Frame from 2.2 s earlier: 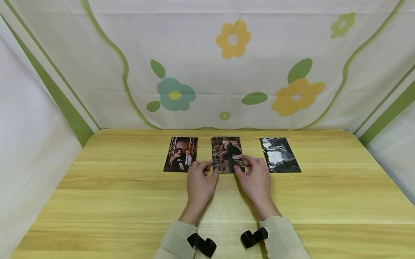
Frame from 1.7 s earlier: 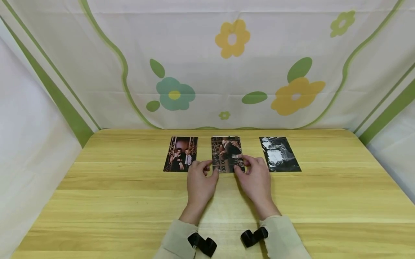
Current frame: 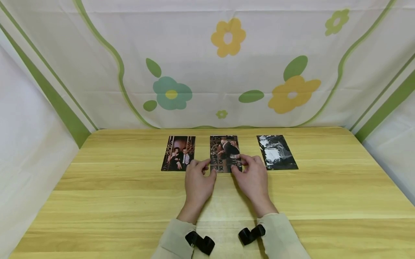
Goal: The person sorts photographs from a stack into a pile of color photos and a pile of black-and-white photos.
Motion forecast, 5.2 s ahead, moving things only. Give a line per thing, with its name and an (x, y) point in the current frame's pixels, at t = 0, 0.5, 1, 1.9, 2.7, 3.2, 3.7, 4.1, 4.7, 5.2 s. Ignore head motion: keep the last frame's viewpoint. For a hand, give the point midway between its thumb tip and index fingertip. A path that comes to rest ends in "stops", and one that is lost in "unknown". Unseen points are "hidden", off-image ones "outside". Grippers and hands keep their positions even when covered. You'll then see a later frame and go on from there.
brown-toned color photo of a person in black: (225, 153) (225, 153) (225, 151) (223, 144) (218, 144) (216, 144) (204, 146) (191, 146) (178, 147) (179, 151)
left hand: (212, 166) (212, 166) (212, 165) (207, 158) (201, 157) (198, 157) (185, 158) (172, 157) (159, 157) (160, 160)
right hand: (236, 162) (236, 162) (236, 160) (236, 155) (232, 155) (230, 156) (217, 157) (203, 158) (189, 157) (190, 160)

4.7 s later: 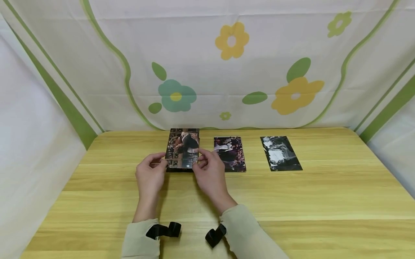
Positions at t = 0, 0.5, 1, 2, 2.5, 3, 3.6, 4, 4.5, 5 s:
left hand: (164, 159) (166, 161) (167, 164) (181, 160) (205, 164) (210, 168) (215, 172) (214, 169) (214, 166) (216, 166)
right hand: (194, 158) (194, 161) (192, 163) (206, 157) (241, 157) (246, 159) (246, 161) (246, 159) (244, 161) (242, 161)

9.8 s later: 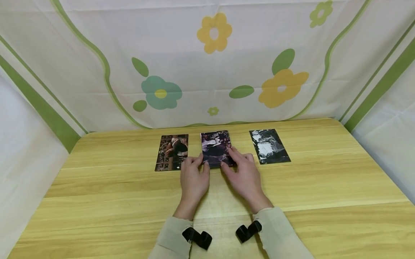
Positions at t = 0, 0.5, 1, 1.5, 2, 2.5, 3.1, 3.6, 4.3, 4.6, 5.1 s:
purple-toned color photo: (217, 149) (218, 148) (219, 149) (218, 148) (217, 146) (218, 147) (215, 141) (215, 140) (195, 144) (178, 146) (168, 147)
left hand: (204, 159) (206, 160) (210, 163) (208, 161) (208, 159) (208, 159) (200, 151) (198, 150) (176, 153) (160, 156) (149, 159)
right hand: (225, 155) (228, 157) (229, 157) (228, 156) (228, 155) (228, 155) (226, 151) (225, 150) (206, 152) (190, 154) (179, 155)

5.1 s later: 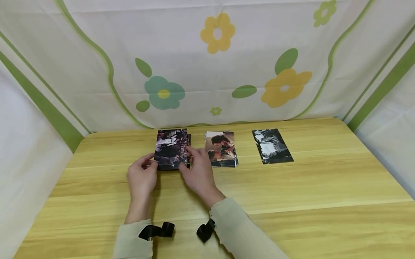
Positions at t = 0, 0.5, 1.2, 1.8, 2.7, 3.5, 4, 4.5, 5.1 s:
left hand: (153, 159) (157, 160) (158, 161) (182, 158) (206, 166) (205, 162) (207, 164) stops
right hand: (183, 155) (186, 157) (184, 160) (203, 160) (240, 155) (238, 156) (235, 158) stops

